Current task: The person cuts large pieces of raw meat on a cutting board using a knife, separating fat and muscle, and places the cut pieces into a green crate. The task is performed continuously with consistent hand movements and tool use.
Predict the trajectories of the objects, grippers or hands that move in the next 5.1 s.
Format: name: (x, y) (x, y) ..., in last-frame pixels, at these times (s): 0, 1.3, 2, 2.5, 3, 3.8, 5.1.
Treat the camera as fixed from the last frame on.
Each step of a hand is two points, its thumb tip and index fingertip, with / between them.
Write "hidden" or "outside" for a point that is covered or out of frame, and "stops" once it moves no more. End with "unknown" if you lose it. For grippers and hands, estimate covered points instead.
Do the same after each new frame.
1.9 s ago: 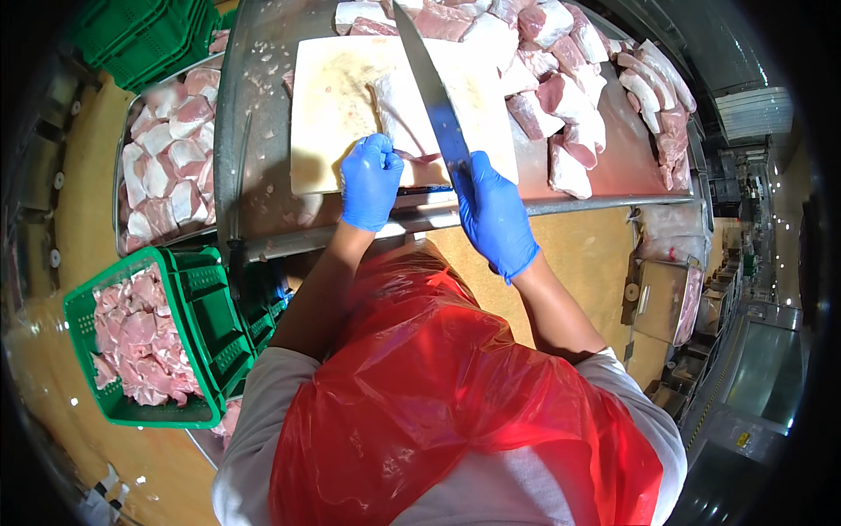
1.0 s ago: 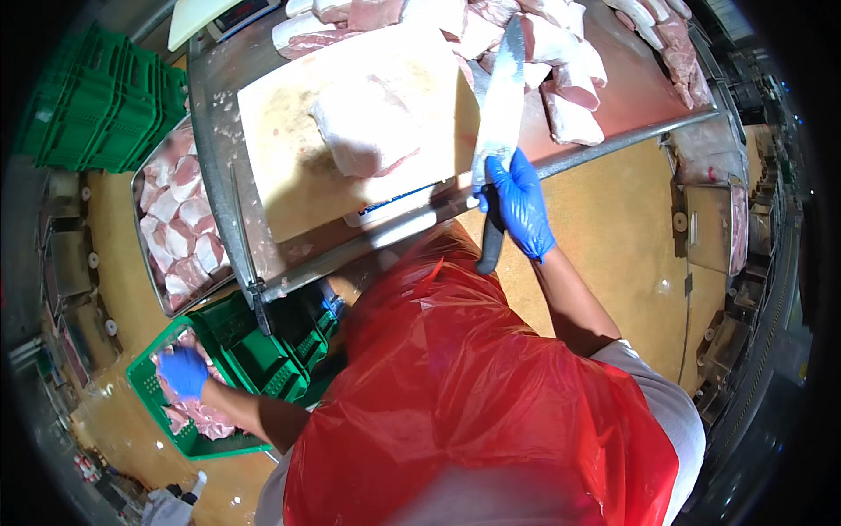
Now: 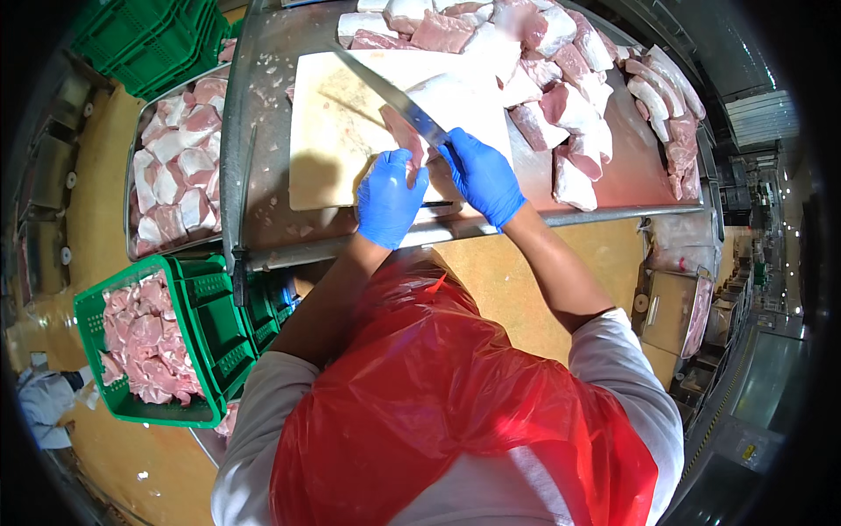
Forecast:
large knife with black handle: (413, 114) (431, 157) (506, 149) (483, 77) (401, 90) (452, 131) (528, 133)
fat-capped pork chunk: (431, 116) (431, 116) (431, 116) (420, 111) (414, 95) stops
thin pink meat slice: (405, 135) (409, 150) (159, 285) hidden hidden hidden hidden
left hand: (419, 168)/(409, 156) (411, 167)/(404, 158) (164, 303)/(162, 300) (349, 132)/(362, 89) (386, 126)/(382, 113) (380, 135)/(378, 124) (445, 112)/(425, 65)
right hand: (444, 153)/(448, 143) (474, 201)/(473, 190) (497, 188)/(506, 188) (473, 85)/(473, 88) (428, 131)/(434, 122) (500, 175)/(496, 159) (519, 156)/(520, 152)

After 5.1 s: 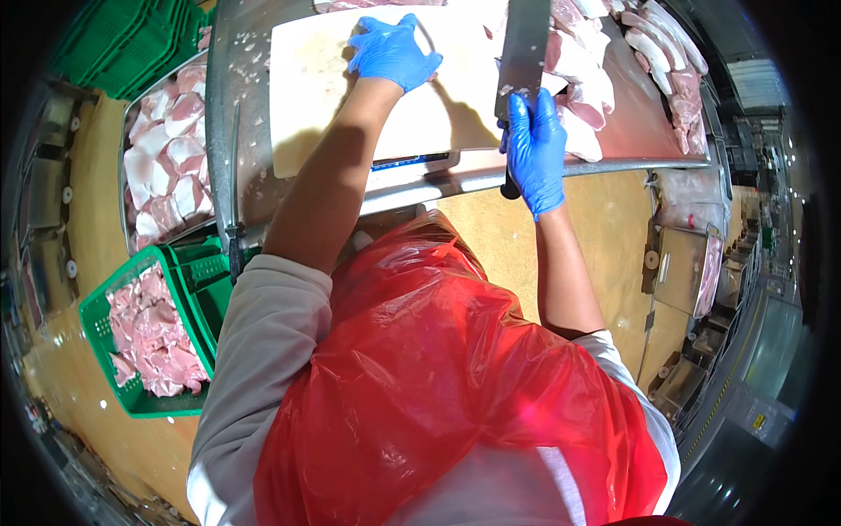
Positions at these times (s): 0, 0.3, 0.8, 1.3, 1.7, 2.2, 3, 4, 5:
large knife with black handle: (522, 76) (508, 87) (381, 43) (452, 138) (402, 61) (393, 95) (434, 4) (445, 12) (602, 211)
fat-capped pork chunk: (401, 46) (397, 54) (387, 50) (387, 50) (387, 50) (387, 50) (389, 48) (188, 144) hidden
long fat-capped pork chunk: (581, 138) (581, 138) (581, 138) (581, 138) (581, 138) (581, 138) hidden hidden (565, 109)
left hand: (431, 63)/(405, 18) (387, 80)/(409, 38) (323, 150)/(332, 133) (302, 125)/(298, 108) (359, 70)/(351, 74) (338, 81)/(327, 82) (268, 111)/(273, 90) (183, 169)/(158, 158) (561, 121)/(542, 96)
right hand: (513, 100)/(515, 97) (509, 128)/(514, 129) (408, 81)/(416, 73) (499, 175)/(505, 167) (440, 113)/(446, 105) (433, 128)/(436, 118) (434, 10)/(427, 19) (455, 41)/(421, 25) (598, 215)/(589, 215)

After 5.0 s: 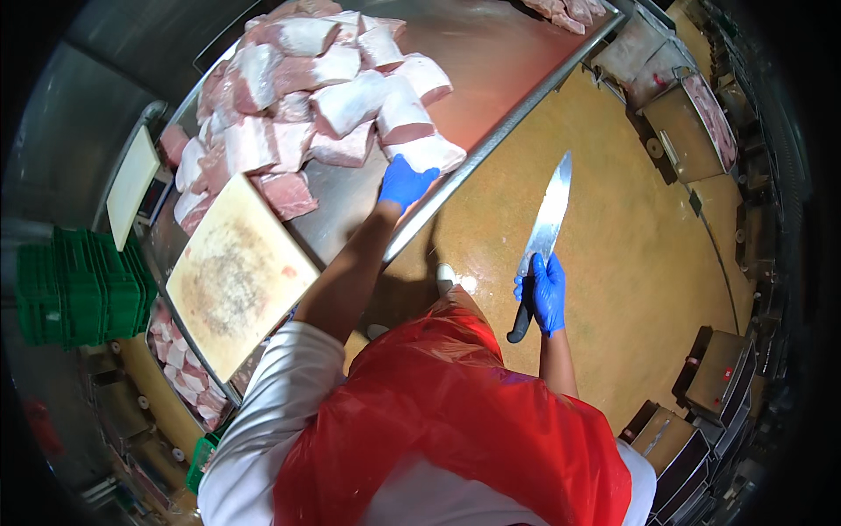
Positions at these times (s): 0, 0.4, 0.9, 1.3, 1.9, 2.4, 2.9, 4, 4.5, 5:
large knife with black handle: (543, 243) (577, 230) (549, 202) (514, 177) (357, 247) (206, 347) (281, 304) (266, 308) (207, 273) (207, 356)
long fat-capped pork chunk: (428, 154) (429, 162) (407, 211) (236, 256) (218, 315) (218, 315) (218, 315) (218, 315) (221, 310) (217, 320)
pink meat end trimming: hidden hidden hidden hidden hidden (220, 365) (232, 366) (212, 500) hidden hidden
left hand: (432, 172)/(402, 157) (433, 147)/(373, 148) (411, 205)/(412, 204) (233, 254)/(230, 227) (252, 371)/(229, 365) (245, 364)/(235, 364) (238, 380)/(219, 383) (206, 502)/(201, 509) (198, 326)/(199, 317) (234, 361)/(221, 361)
right hand: (537, 253)/(530, 257) (572, 238)/(565, 241) (548, 209)/(541, 214) (516, 189)/(509, 196) (379, 287)/(382, 279) (237, 347)/(233, 332) (342, 290)/(319, 280) (297, 340)/(311, 330) (205, 279)/(210, 276) (252, 369)/(242, 360)

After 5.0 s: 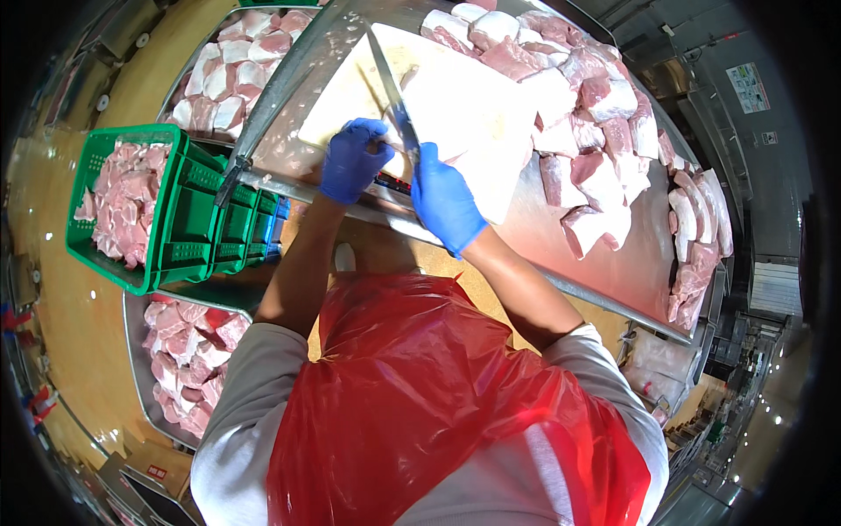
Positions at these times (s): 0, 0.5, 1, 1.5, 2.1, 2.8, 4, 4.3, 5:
large knife with black handle: (402, 118) (448, 199) (507, 164) (498, 116) (428, 97) (440, 139) (543, 141) (522, 129) (432, 109)
long fat-capped pork chunk: (440, 116) (440, 116) (440, 116) (436, 115) (455, 121) (455, 121) (455, 121) (458, 123) (443, 121)
left hand: (386, 144)/(382, 131) (344, 131)/(339, 127) (170, 129)/(160, 127) (407, 96)/(399, 94) (419, 143)/(407, 149) (408, 134)/(403, 135) (266, 90)/(273, 71) (447, 93)/(452, 85) (384, 135)/(386, 124)
right hand: (419, 176)/(426, 163) (488, 250)/(490, 238) (497, 184)/(490, 184) (482, 126)/(479, 124) (436, 141)/(444, 130) (453, 201)/(459, 187) (527, 159)/(524, 161) (508, 135)/(506, 133) (436, 157)/(445, 145)

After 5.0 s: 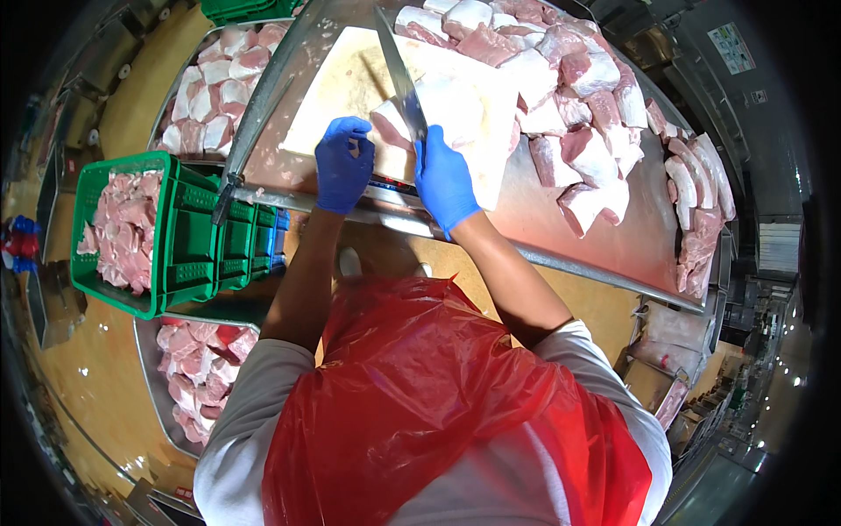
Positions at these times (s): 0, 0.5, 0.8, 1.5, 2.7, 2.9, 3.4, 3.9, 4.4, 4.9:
large knife with black handle: (410, 105) (475, 164) (394, 96) (419, 126) (553, 148) (547, 119) (518, 153) (402, 110) (484, 198) (393, 107)
small pink meat slice: (389, 124) (397, 132) (388, 129) (395, 165) hidden hidden hidden hidden hidden hidden
small meat scrap: hidden hidden hidden hidden hidden hidden hidden hidden (352, 182) (381, 158)
left hand: (366, 137)/(366, 126) (402, 139)/(394, 118) (382, 128)/(374, 121) (390, 180)/(391, 160) (124, 222)/(103, 230) (327, 162)/(314, 143) (391, 147)/(398, 131) (356, 198)/(363, 187) (365, 171)/(362, 158) (382, 150)/(383, 150)
right hand: (420, 152)/(427, 139) (492, 233)/(497, 216) (407, 146)/(412, 133) (430, 190)/(441, 175) (544, 176)/(541, 171) (536, 145)/(531, 136) (515, 195)/(518, 194) (418, 144)/(430, 140) (514, 247)/(520, 240) (408, 145)/(415, 136)

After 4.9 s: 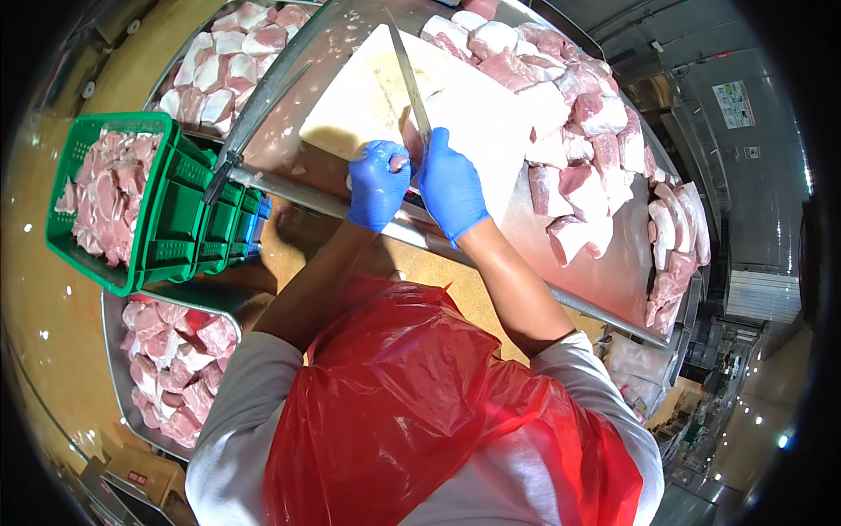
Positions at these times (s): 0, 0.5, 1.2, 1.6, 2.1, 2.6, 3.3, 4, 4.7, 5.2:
large knife with black handle: (419, 114) (488, 232) (417, 147) (520, 214) (554, 173) (513, 164) (511, 97) (573, 301) (573, 340) (570, 314)
long fat-capped pork chunk: (447, 122) (447, 122) (447, 122) (447, 122) (447, 122) (456, 142) (368, 114) hidden hidden hidden
squarish fat-capped pork chunk: (541, 108) (541, 108) (541, 108) (541, 108) (541, 108) (541, 108) (541, 108) (541, 108) (540, 136) (483, 118)
small meat scrap: (397, 163) (368, 142) hidden hidden hidden hidden hidden hidden hidden hidden
thin pink meat slice: hidden hidden (429, 181) (397, 181) (107, 188) hidden hidden hidden hidden hidden
left hand: (399, 155)/(400, 155) (379, 147)/(370, 148) (422, 205)/(422, 194) (394, 190)/(390, 181) (111, 190)/(103, 168) (469, 93)/(475, 77) (360, 150)/(344, 115) (532, 114)/(527, 80) (558, 147)/(547, 102) (504, 126)/(487, 102)
right hand: (427, 155)/(436, 147) (515, 269)/(519, 258) (460, 191)/(459, 173) (551, 237)/(552, 225) (539, 206)/(534, 204) (502, 177)/(491, 176) (502, 113)/(490, 114) (556, 309)/(549, 305) (560, 346)/(556, 343) (558, 324)/(552, 320)

